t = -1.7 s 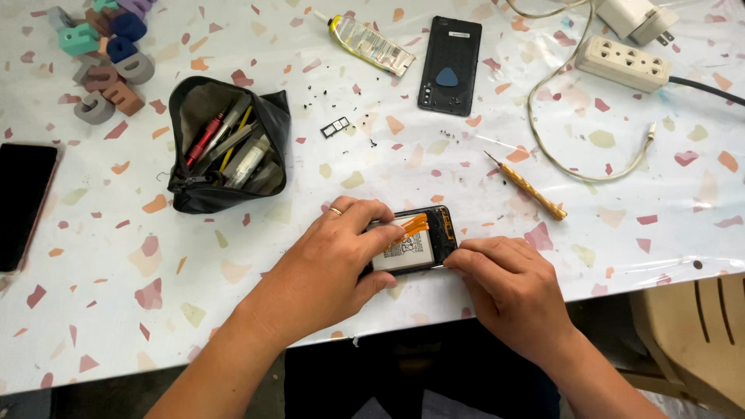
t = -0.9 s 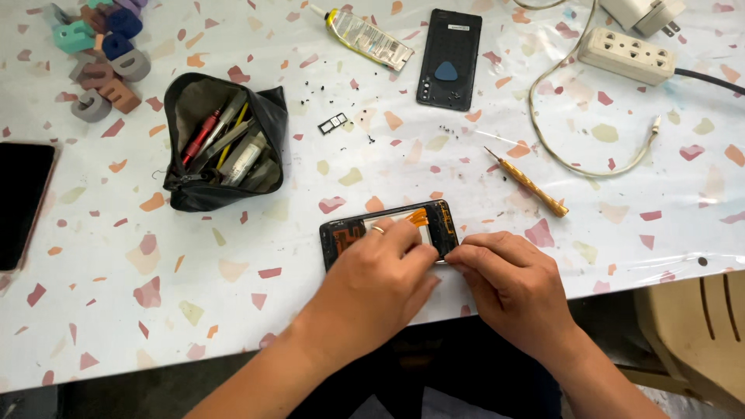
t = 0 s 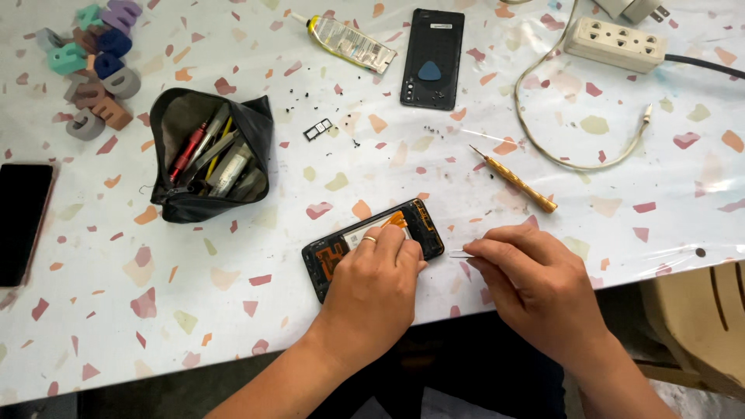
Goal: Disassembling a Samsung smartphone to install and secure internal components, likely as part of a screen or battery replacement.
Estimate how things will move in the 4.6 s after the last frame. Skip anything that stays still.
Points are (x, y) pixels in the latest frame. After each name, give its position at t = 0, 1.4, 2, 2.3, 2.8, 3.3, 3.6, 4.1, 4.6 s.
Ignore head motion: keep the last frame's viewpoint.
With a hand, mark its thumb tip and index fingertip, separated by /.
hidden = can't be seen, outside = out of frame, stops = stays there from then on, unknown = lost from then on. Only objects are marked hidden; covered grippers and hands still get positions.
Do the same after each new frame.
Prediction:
opened smartphone with exposed battery: (372, 250) (374, 249) (392, 240) (405, 243) (431, 258) (411, 261) stops
metal tweezers: (469, 255) (512, 246) (475, 255) (461, 237) (435, 217) (414, 214) (399, 235) (387, 237) (385, 237)
left hand: (418, 255)/(406, 264) (376, 267)/(366, 201) (402, 283)/(358, 210) (424, 291)/(367, 223) (384, 316)/(359, 229) (383, 306)/(349, 232) (385, 312)/(343, 231) (380, 309)/(345, 237) (380, 307)/(347, 237)
right hand: (477, 257)/(469, 247) (510, 249)/(499, 228) (443, 260)/(439, 238) (429, 236)/(417, 233) (427, 235)/(415, 237) (412, 246)/(391, 213) (416, 242)/(402, 228) (403, 244)/(391, 235) (400, 242)/(389, 236)

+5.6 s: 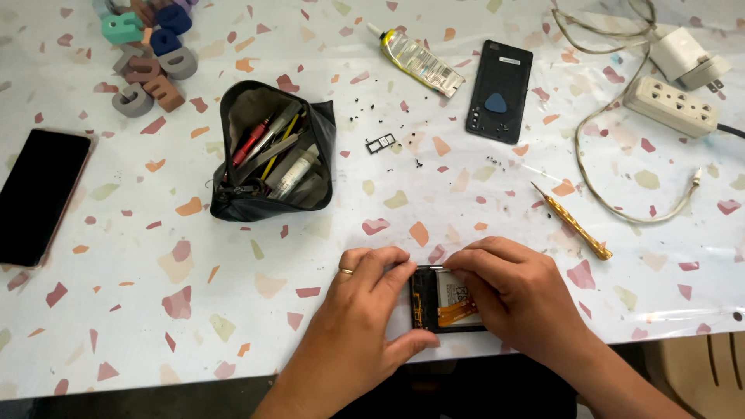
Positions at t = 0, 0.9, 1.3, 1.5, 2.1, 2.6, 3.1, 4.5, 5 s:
metal tweezers: (447, 268) (478, 267) (465, 263) (466, 264) (455, 275) (451, 272) (444, 268) (454, 262) (470, 292)
left hand: (437, 345)/(412, 265) (428, 270)/(437, 253) (429, 266)/(422, 269) (426, 264)/(419, 269) (418, 262)/(416, 268) (437, 304)/(431, 313) (427, 324)/(441, 319) (420, 279)/(414, 271) (440, 286)/(453, 289)
right hand: (464, 266)/(447, 265) (496, 274)/(482, 264) (480, 274)/(470, 263) (480, 274)/(470, 262) (473, 282)/(458, 275) (469, 278)/(456, 270) (460, 270)/(451, 273) (465, 263)/(456, 264) (484, 293)/(466, 289)

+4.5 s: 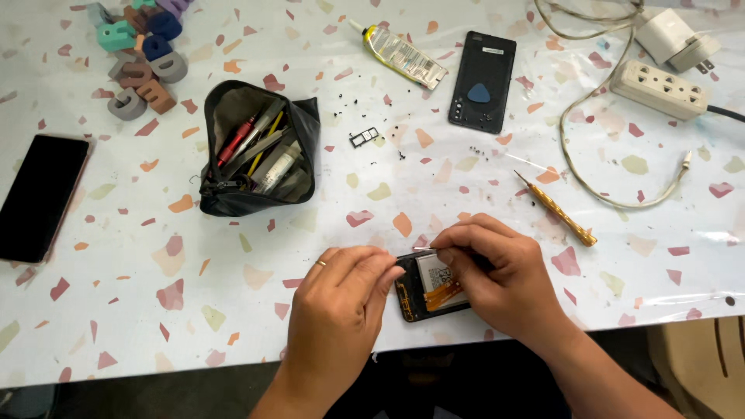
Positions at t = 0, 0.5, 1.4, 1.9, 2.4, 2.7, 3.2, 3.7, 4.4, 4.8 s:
opened smartphone with exposed battery: (455, 279) (459, 277) (467, 278) (471, 277) (465, 280) stops
metal tweezers: (434, 250) (446, 278) (535, 259) (567, 245) (549, 248) (535, 245) (542, 256) (536, 254) stops
left hand: (397, 266)/(392, 259) (412, 270)/(424, 273) (374, 106)/(388, 73) (447, 315)/(428, 248) (442, 321)/(421, 247) (436, 322)/(421, 246) (477, 317)/(463, 252) stops
right hand: (445, 251)/(436, 252) (460, 278)/(442, 275) (547, 266)/(534, 252) (572, 253)/(564, 239) (555, 253)/(546, 242) (548, 250)/(537, 240) (559, 258)/(542, 250) (555, 258)/(540, 253) (552, 253)/(537, 250) (552, 251)/(540, 250)

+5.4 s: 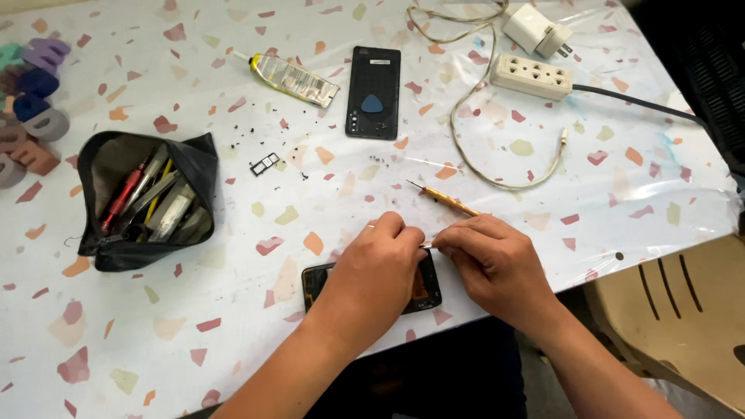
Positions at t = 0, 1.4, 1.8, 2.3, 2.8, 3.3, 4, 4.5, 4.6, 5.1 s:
metal tweezers: (434, 246) (447, 244) (432, 247) (426, 248) (425, 244) (420, 246) (452, 240) (432, 251) (423, 255) (412, 254)
left hand: (418, 251)/(413, 251) (413, 242)/(402, 250) (410, 242)/(403, 251) (404, 245)/(405, 250) (404, 239)/(404, 243) (402, 250)/(401, 251) (292, 125)/(273, 151) (339, 266)/(325, 237) (346, 303)/(327, 259) (352, 317)/(325, 257)
right hand: (449, 241)/(436, 243) (461, 245)/(450, 237) (445, 250)/(431, 244) (440, 247)/(429, 248) (437, 242)/(430, 243) (431, 242)/(426, 242) (458, 242)/(456, 233) (444, 253)/(433, 244) (441, 256)/(427, 246) (429, 258)/(417, 249)

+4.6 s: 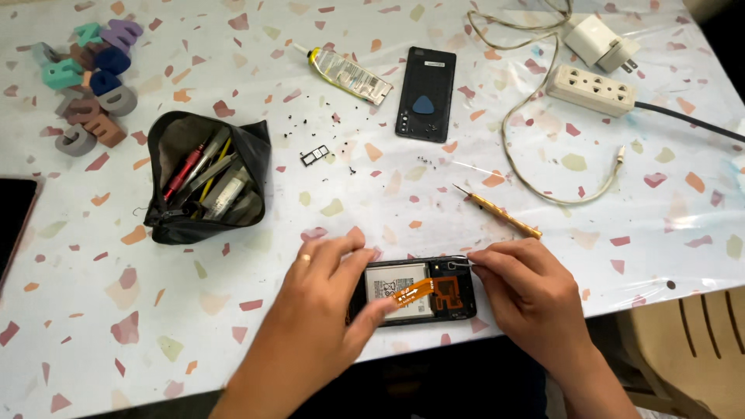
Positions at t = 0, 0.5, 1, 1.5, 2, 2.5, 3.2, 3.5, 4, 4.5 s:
metal tweezers: (469, 262) (457, 260) (458, 259) (463, 260) (450, 259) (458, 259) (447, 260) (446, 258) (460, 256) (458, 257)
left hand: (390, 302)/(374, 256) (393, 316)/(372, 254) stops
right hand: (487, 265)/(474, 254) (475, 266)/(463, 256) (476, 265)/(464, 255) (482, 267)/(468, 256) (469, 265)/(457, 255) (476, 268)/(459, 255) (460, 264)/(455, 258) (460, 258)/(452, 255) (471, 259)/(464, 254) (471, 256)/(465, 254)

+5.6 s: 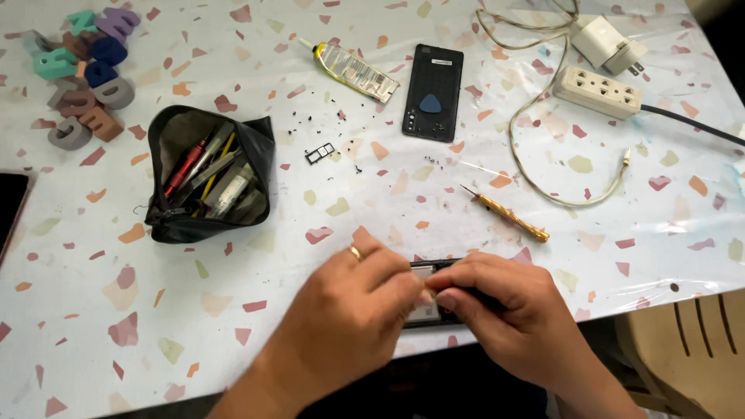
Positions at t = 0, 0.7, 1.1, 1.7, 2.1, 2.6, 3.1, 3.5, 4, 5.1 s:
opened smartphone with exposed battery: (421, 294) (421, 294) (407, 297) (406, 296) (408, 297) (407, 297) (399, 296) (405, 296) stops
metal tweezers: (432, 290) (452, 268) (415, 267) (411, 266) (412, 265) (413, 265) (412, 264) (413, 266) (448, 261) (413, 263)
left hand: (428, 282)/(413, 293) (351, 202)/(341, 167) (375, 328)/(351, 267) (376, 328)/(353, 270) (376, 328)/(353, 270) (375, 327)/(352, 272) (391, 272)/(388, 260) (403, 261)/(391, 264) (392, 255)/(388, 267) (389, 254)/(387, 261)
right hand: (443, 292)/(429, 288) (466, 276)/(456, 263) (432, 273)/(417, 260) (431, 263)/(418, 263) (426, 260)/(418, 261) (425, 256)/(417, 259) (425, 257)/(418, 259) (429, 261)/(418, 260) (461, 264)/(454, 254) (425, 264)/(420, 262)

